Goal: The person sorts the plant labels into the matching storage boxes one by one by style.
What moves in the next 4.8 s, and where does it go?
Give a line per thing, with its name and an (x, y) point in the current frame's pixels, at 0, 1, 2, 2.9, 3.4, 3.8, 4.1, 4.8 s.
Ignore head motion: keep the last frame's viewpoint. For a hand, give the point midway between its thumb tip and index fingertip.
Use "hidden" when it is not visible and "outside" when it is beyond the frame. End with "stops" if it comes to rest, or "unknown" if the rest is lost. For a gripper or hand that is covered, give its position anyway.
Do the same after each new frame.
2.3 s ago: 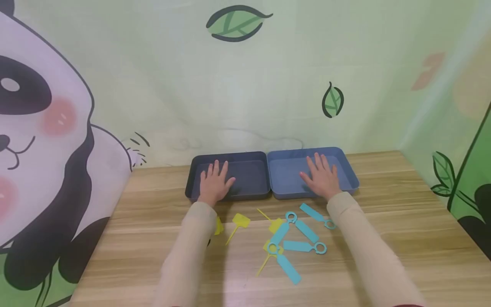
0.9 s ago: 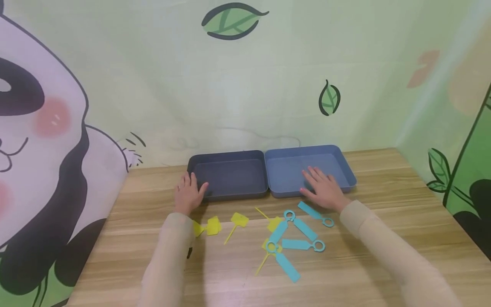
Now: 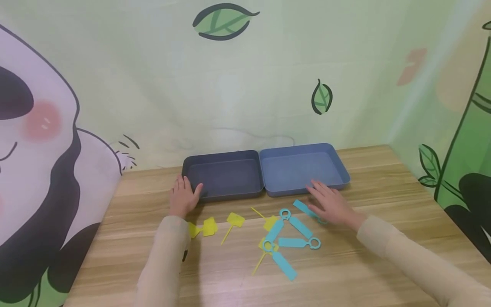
right hand: (300, 193) (311, 208) (311, 211) (314, 208) stops

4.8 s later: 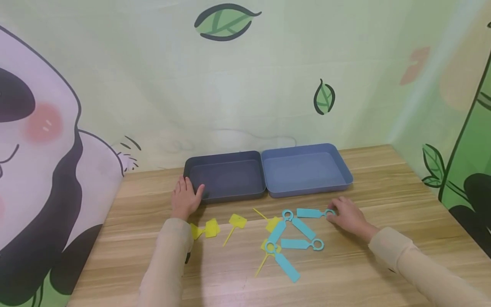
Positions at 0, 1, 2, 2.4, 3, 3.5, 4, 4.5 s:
teal ring plant label: (315, 213) (309, 197) (298, 166) (298, 166) (293, 174) stops
right hand: (319, 208) (318, 194) (305, 170) (300, 170) (298, 174) (296, 177) stops

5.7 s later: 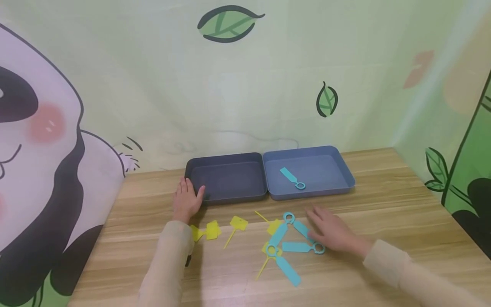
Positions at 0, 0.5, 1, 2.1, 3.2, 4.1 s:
right hand: (300, 216) (303, 227) (303, 236) (309, 244) (310, 242) (311, 239)

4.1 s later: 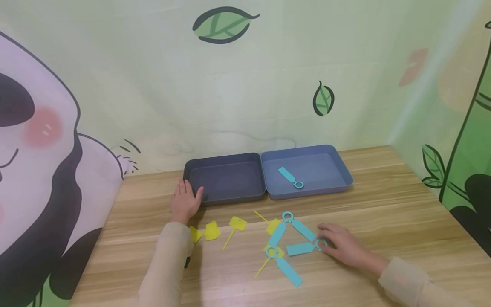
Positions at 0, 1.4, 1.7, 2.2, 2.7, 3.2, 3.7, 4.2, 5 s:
teal ring plant label: (306, 248) (309, 234) (307, 223) (306, 200) (305, 185) (299, 175) (299, 168) (298, 168) (295, 174)
right hand: (310, 238) (317, 222) (315, 214) (313, 203) (310, 191) (305, 181) (302, 173) (300, 173) (299, 176)

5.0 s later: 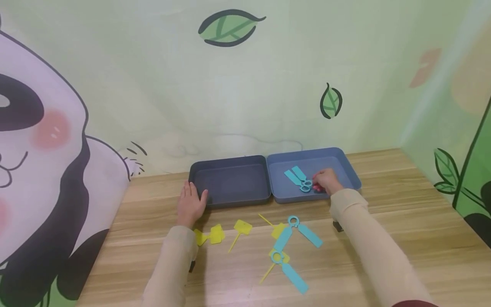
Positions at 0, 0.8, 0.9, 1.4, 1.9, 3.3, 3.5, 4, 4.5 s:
teal ring plant label: (307, 233) (307, 233) (307, 233) (307, 233) (307, 233) (309, 235) (310, 236) (313, 237) (317, 236)
right hand: (305, 179) (305, 175) (305, 175) (300, 188) (292, 204) (285, 217) (286, 216) (289, 217) (293, 216)

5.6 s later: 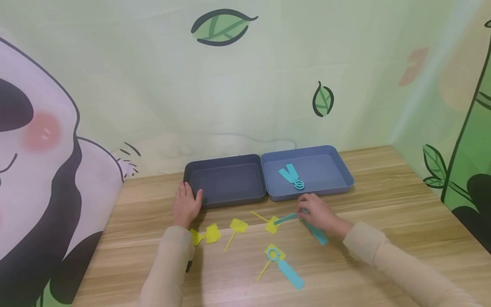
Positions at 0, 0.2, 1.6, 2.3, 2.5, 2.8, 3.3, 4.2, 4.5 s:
teal ring plant label: (291, 217) (291, 214) (301, 169) (300, 167) (301, 169) (303, 169) (302, 173) stops
right hand: (291, 211) (291, 207) (302, 172) (302, 172) (302, 172) (302, 173) (302, 176) stops

